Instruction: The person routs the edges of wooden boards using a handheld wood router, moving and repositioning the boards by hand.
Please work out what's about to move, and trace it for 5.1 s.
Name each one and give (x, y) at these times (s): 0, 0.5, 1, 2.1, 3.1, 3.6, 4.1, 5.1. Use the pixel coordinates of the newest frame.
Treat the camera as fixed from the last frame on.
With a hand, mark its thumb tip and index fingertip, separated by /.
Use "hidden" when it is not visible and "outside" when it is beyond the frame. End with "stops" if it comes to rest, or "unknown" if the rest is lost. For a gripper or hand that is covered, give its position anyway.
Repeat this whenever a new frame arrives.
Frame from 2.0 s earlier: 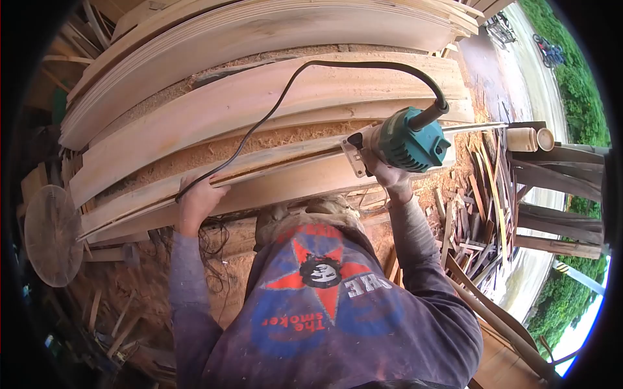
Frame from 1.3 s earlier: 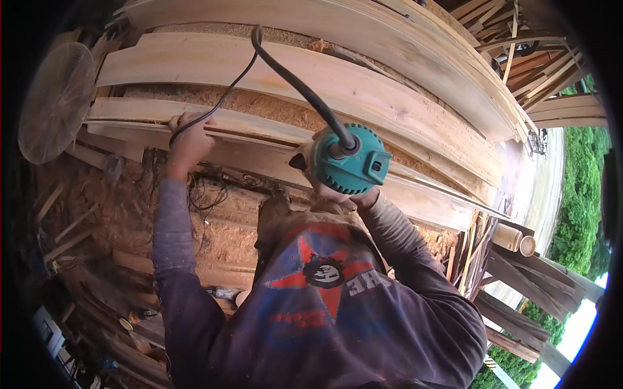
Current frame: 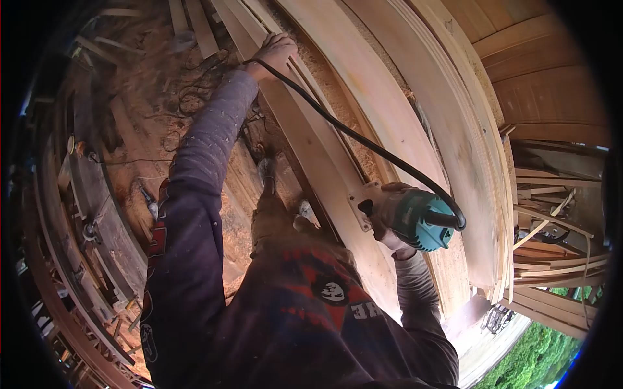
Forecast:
teal handheld wood router: (409, 216) (350, 93) outside (390, 160) outside outside outside outside
long pale wooden board: (336, 165) (310, 111) (295, 87) (315, 119) (271, 55) (263, 40) (275, 64) (285, 66)
left hand: (284, 62)/(291, 58) (269, 39)/(271, 34) (240, 17)/(253, 12) (257, 22)/(262, 20) outside outside outside (295, 100)/(306, 88)
right hand: (369, 219)/(391, 184) (309, 107)/(309, 98) (247, 20)/(237, 15) (345, 168)/(372, 127) (225, 3)/outside outside (237, 17)/outside (239, 18)/outside

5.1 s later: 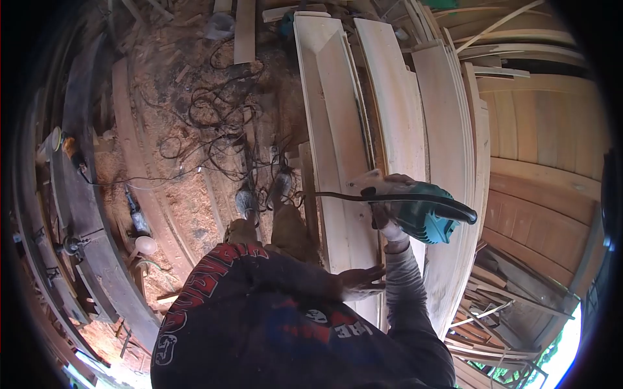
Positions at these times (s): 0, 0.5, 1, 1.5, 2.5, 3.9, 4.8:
teal handheld wood router: (414, 209) (404, 136) (363, 8) outside (405, 198) (408, 269) outside
long pale wooden board: (364, 233) (364, 219) (363, 202) (362, 212) (366, 237) (365, 280) (377, 336)
left hand: (367, 291)/(378, 284) (370, 280)/(371, 274) (372, 280)/(373, 274) (371, 277)/(371, 272) (372, 279)/(371, 275) (375, 307)/(388, 301) (371, 352)/(384, 351)
right hand: (367, 202)/(393, 175) (357, 135)/(373, 111) (328, 22)/(337, 14) (325, 14)/(332, 9) (360, 185)/(388, 161) (373, 266)/(387, 252) (399, 381)/(407, 380)

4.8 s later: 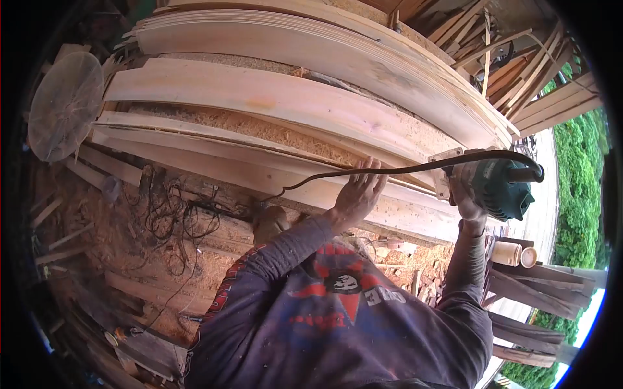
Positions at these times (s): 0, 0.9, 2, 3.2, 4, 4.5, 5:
teal handheld wood router: (489, 185) (413, 375) (466, 317) (374, 279) (326, 360) outside outside
long pale wooden board: (307, 173) (355, 171) (363, 192) (411, 196) stops
left hand: (374, 192)/(382, 174) (326, 133)/(305, 126) (330, 218)/(359, 197) (353, 271)/(363, 264) (340, 342)/(353, 341) (322, 343)/(328, 337) (313, 336)/(319, 327)
right hand: (449, 178)/(453, 164) (403, 359)/(420, 367) (438, 306)/(450, 309) (354, 299)/(370, 285) (309, 367)/(323, 364) outside outside

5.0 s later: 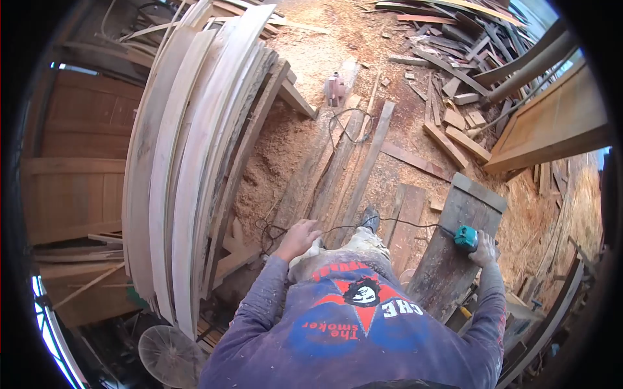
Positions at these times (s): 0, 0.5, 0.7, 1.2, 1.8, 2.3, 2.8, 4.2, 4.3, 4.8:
long pale wooden board: (198, 156) (175, 201) (182, 206) (173, 233) (192, 231) (204, 234) (210, 271) (234, 352) (233, 355) (241, 355)
left hand: (317, 233)/(314, 221) (194, 239)/(177, 241) (181, 232)/(170, 232) (180, 239)/(168, 242) (191, 241)/(201, 234) (209, 252)/(215, 241) (221, 297)/(220, 282) (240, 360)/(240, 351) (238, 362)/(238, 353) (241, 364)/(242, 356)
right hand: (472, 255)/(480, 231) (459, 243)/(473, 208) (396, 212)/(398, 180) (213, 171)/(191, 160) (198, 149)/(188, 139) (198, 151)/(191, 144) (175, 218)/(174, 205) (209, 369)/(204, 360) (210, 370)/(206, 362) (228, 357)/(229, 354)

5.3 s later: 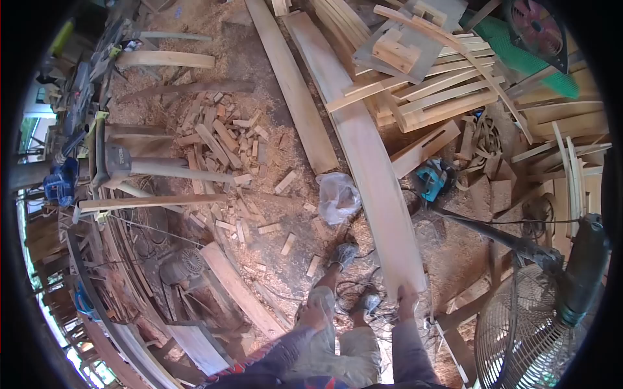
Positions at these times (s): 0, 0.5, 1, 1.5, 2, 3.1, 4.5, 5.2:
long pale wooden board: (365, 156) (368, 169) (359, 155) stops
long pale wooden board with orange stain: (512, 350) (512, 350) (512, 350) (512, 350) (512, 350) (512, 350) outside outside
right hand: (403, 285)/(402, 286) (399, 259)/(399, 258) (386, 338)/(387, 336) (389, 388)/(390, 384) outside outside outside outside

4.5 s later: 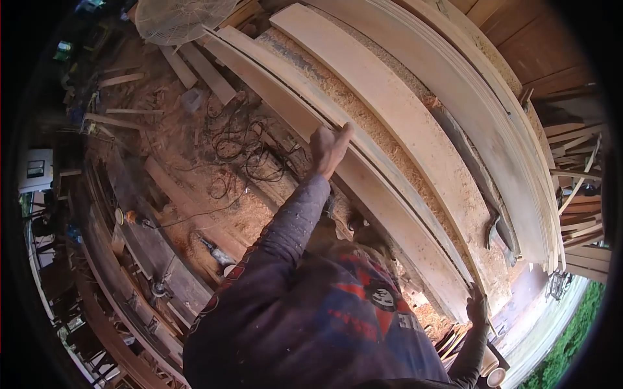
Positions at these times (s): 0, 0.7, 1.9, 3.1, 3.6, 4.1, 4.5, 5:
teal handheld wood router: hidden hidden (262, 356) (464, 375) (485, 374) (436, 321) (371, 252) (265, 129)
left hand: (351, 124)/(342, 134) (302, 169)/(306, 191) (263, 349)/(264, 352) (458, 388)/(479, 377) (485, 375)/(495, 364) (406, 338)/(416, 322) (233, 215)/(239, 204) (120, 73)/(133, 44)
right hand: (472, 300)/(472, 284) (461, 294)/(482, 266) (323, 321)/(318, 308) (446, 375)/(463, 364) (459, 373)/(469, 355) (418, 324)/(427, 306) (387, 265)/(389, 222) (280, 112)/(320, 89)

